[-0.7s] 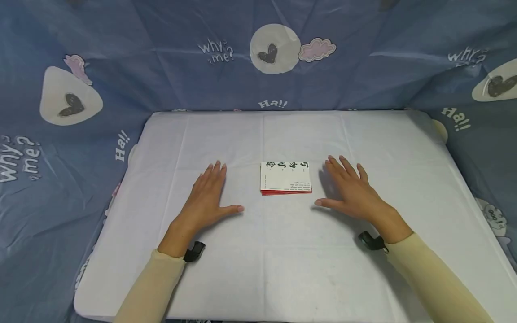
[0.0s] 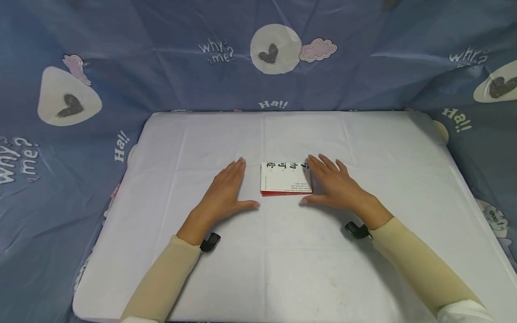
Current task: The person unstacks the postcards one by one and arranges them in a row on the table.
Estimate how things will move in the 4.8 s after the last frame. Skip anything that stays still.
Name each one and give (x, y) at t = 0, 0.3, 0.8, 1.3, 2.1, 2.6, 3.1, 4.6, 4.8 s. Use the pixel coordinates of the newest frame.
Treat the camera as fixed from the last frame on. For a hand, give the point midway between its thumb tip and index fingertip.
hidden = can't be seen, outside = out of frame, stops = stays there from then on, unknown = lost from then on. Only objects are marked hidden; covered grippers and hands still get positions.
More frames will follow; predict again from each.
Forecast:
white postcard with black calligraphy: (286, 177) (286, 177) (286, 177) (286, 177) (286, 176) (283, 170) (275, 163) (254, 141) (252, 139)

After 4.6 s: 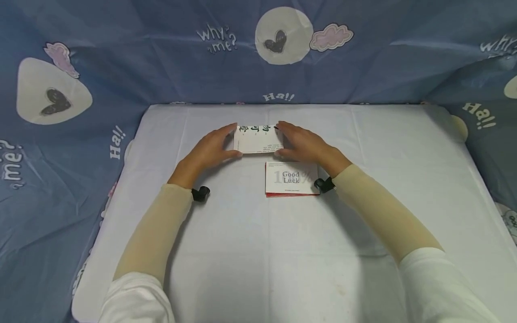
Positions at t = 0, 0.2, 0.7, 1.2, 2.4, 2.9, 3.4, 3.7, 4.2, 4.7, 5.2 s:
white postcard with black calligraphy: (258, 138) (256, 136) (252, 130) (248, 129) stops

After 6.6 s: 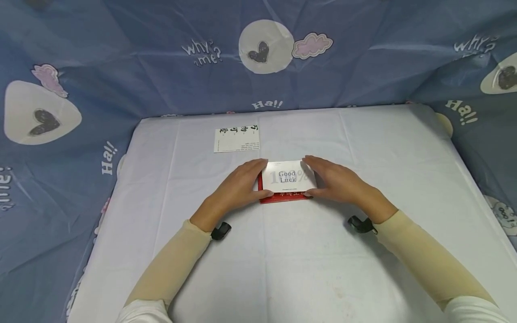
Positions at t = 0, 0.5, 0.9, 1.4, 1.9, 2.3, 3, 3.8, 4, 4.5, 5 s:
white Good Luck postcard: (288, 176) (292, 169) (292, 163) (290, 154) (289, 144) (286, 138) stops
left hand: (265, 178) (268, 171) (268, 165) (267, 154) (267, 144) (265, 138) stops
right hand: (300, 176) (304, 169) (304, 163) (301, 153) (301, 145) (298, 138) (294, 135) (294, 135) (293, 136) (295, 134) (294, 141)

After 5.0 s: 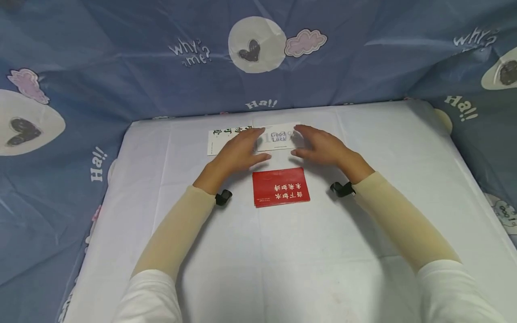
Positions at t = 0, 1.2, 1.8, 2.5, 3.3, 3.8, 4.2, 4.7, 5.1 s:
red postcard with two lines of white characters: (280, 187) (281, 186) (281, 186) (281, 186) (285, 180) (293, 175) (301, 168) (309, 162) (317, 156)
left hand: (262, 143) (262, 191) (262, 191) (263, 189) (269, 184) (276, 178) (284, 169) (293, 163) (301, 157)
right hand: (289, 141) (286, 188) (286, 188) (287, 188) (290, 181) (299, 175) (304, 168) (310, 164) (316, 159)

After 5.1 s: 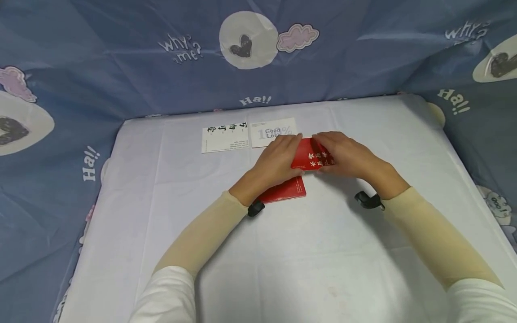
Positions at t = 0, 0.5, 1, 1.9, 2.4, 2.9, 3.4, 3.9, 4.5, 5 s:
red postcard with two lines of white characters: (312, 153) (321, 141) (325, 129) stops
left hand: (296, 153) (307, 142) (312, 129) (312, 125) (311, 125) (304, 124) (292, 124) (293, 128) (286, 147) (274, 173)
right hand: (311, 155) (323, 142) (326, 130) (323, 125) (322, 126) (326, 125) (329, 129) (329, 131) (305, 149) (288, 174)

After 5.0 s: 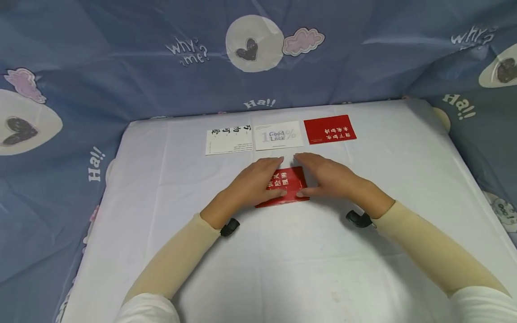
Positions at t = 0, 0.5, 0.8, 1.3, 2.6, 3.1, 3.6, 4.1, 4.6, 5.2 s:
red postcard with a block of white characters: (281, 186) (280, 185) (280, 186) (279, 187) (280, 190) (281, 193) (282, 197) (282, 197) (280, 194) (275, 191)
left hand: (278, 176) (267, 191) (264, 190) (262, 190) (263, 194) (263, 198) (264, 201) (264, 200) (262, 198) (257, 195)
right hand: (292, 176) (289, 187) (289, 187) (289, 187) (291, 191) (291, 194) (292, 197) (292, 197) (290, 195) (285, 191)

